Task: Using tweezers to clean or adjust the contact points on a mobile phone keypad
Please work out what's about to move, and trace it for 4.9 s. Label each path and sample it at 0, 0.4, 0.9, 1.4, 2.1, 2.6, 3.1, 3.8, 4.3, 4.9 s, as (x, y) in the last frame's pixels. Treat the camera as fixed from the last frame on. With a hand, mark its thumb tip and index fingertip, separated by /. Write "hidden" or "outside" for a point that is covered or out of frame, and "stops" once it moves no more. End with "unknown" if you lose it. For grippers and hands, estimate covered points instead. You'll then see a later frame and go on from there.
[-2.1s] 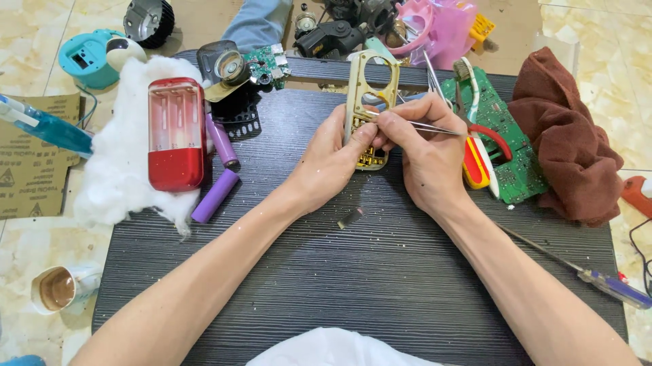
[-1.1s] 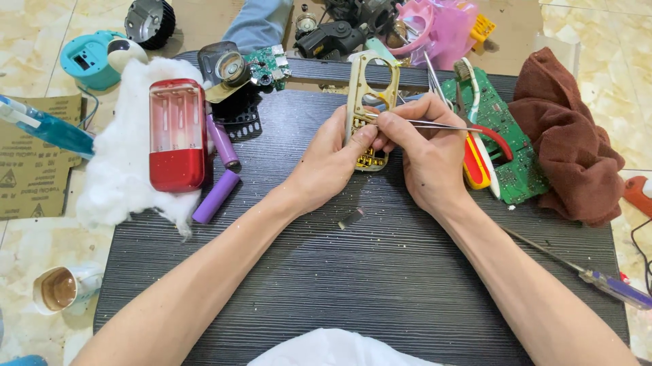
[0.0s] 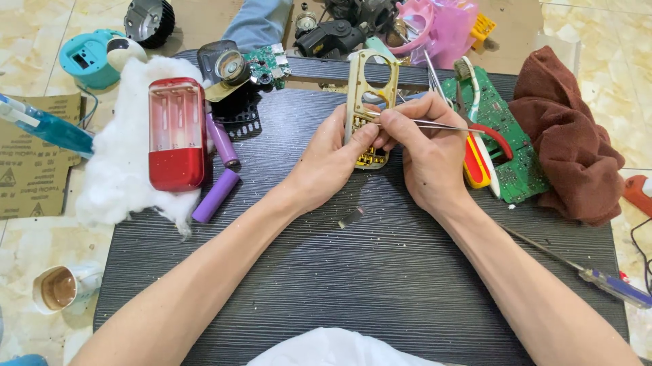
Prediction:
gold phone front housing with keypad: (371, 109) (371, 107) (372, 109) (370, 108) (370, 108) (369, 108) (339, 96) (359, 98) (364, 108) (365, 111)
metal tweezers: (422, 123) (421, 123) (421, 122) (420, 123) (416, 123) (413, 123) (424, 127) (424, 135) (411, 139) (415, 137)
left hand: (377, 120)/(386, 109) (372, 119)/(383, 112) (375, 120)/(386, 111) (375, 119)/(385, 109) (376, 120)/(386, 110) (375, 120)/(383, 107) (337, 72)/(348, 75) (341, 54)/(368, 45) (351, 55)/(370, 80) (353, 56)/(367, 86)
right hand: (385, 112)/(397, 118) (381, 112)/(395, 118) (383, 112)/(396, 116) (384, 112)/(394, 117) (384, 112)/(395, 117) (385, 109)/(395, 115) (381, 122)/(395, 123) (378, 129)/(399, 136) (365, 133)/(384, 141) (365, 134)/(386, 138)

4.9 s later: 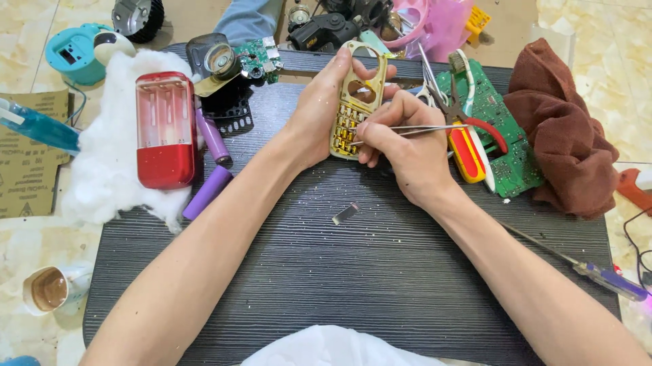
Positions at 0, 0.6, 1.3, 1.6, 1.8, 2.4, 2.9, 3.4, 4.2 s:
gold phone front housing with keypad: (359, 104) (350, 97) (337, 98) stops
left hand: (346, 48)/(360, 78) (313, 44)/(343, 74) (297, 41)/(343, 63) (293, 44)/(331, 71) (291, 45)/(342, 59) (291, 46)/(330, 67) (289, 46)/(324, 70) (288, 46)/(316, 75) (293, 51)/(336, 43)
right hand: (358, 127)/(379, 131) (366, 120)/(387, 132) (364, 120)/(379, 128) (362, 117)/(383, 127) (367, 117)/(384, 125) (360, 118)/(378, 128) (361, 117)/(376, 124) stops

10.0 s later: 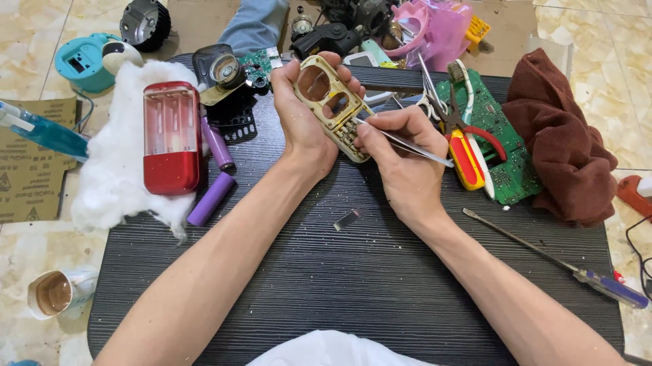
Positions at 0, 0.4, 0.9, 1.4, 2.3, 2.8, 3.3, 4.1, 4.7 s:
gold phone front housing with keypad: (335, 109) (336, 109) (337, 109) (337, 110) (332, 103) (341, 100) (351, 111) stops
metal tweezers: (403, 141) (405, 140) (405, 141) (405, 141) (422, 136) (417, 136) stops
left hand: (297, 64)/(338, 61) (298, 64)/(339, 62) (298, 65)/(338, 61) (299, 64)/(339, 63) (294, 51)/(328, 56) (295, 41)/(361, 54) (329, 43)/(384, 76) stops
right hand: (361, 125)/(371, 128) (363, 123)/(373, 128) (362, 124)/(373, 128) (362, 124)/(373, 130) (399, 107)/(383, 128) (372, 134)/(384, 132) (367, 130)/(379, 133) (370, 128)/(384, 132) (370, 126)/(386, 131)

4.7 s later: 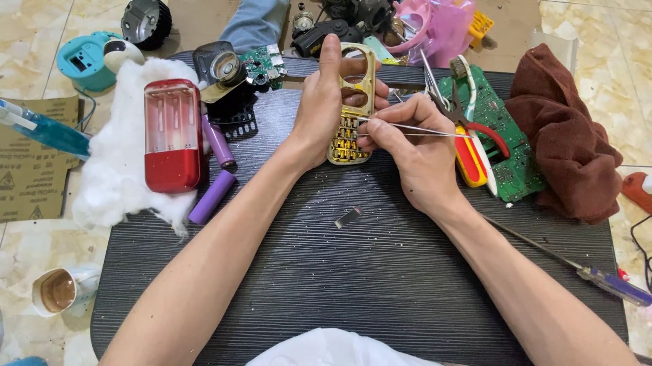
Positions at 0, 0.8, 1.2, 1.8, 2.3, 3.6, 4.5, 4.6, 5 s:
gold phone front housing with keypad: (352, 107) (353, 107) (339, 97) (348, 101) (350, 104) stops
left hand: (330, 38)/(380, 71) (330, 36)/(381, 71) (294, 38)/(355, 49) (320, 35)/(370, 62) (351, 45)/(364, 69) (352, 45)/(349, 59) (352, 44)/(348, 62) (353, 44)/(349, 61) (367, 57)/(357, 44)
right hand: (370, 122)/(386, 127) (367, 125)/(382, 128) (374, 126)/(388, 125) (362, 131)/(378, 134) (362, 133)/(381, 137) (362, 132)/(381, 137) (361, 134)/(379, 142) (356, 140)/(378, 146) (366, 132)/(378, 131)

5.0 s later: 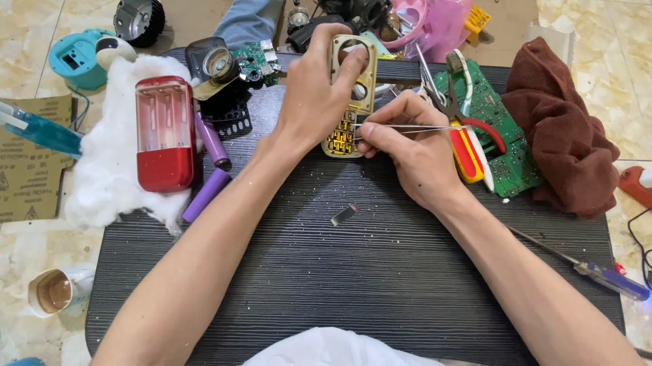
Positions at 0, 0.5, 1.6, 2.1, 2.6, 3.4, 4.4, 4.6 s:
gold phone front housing with keypad: (349, 100) (352, 111) stops
metal tweezers: (412, 128) (406, 129) (400, 140) stops
left hand: (362, 51)/(351, 38) (368, 70)/(362, 55) (350, 64)/(355, 54) (348, 63)/(353, 56) stops
right hand: (361, 128)/(373, 126) (358, 130)/(373, 130) (350, 135)/(366, 140) stops

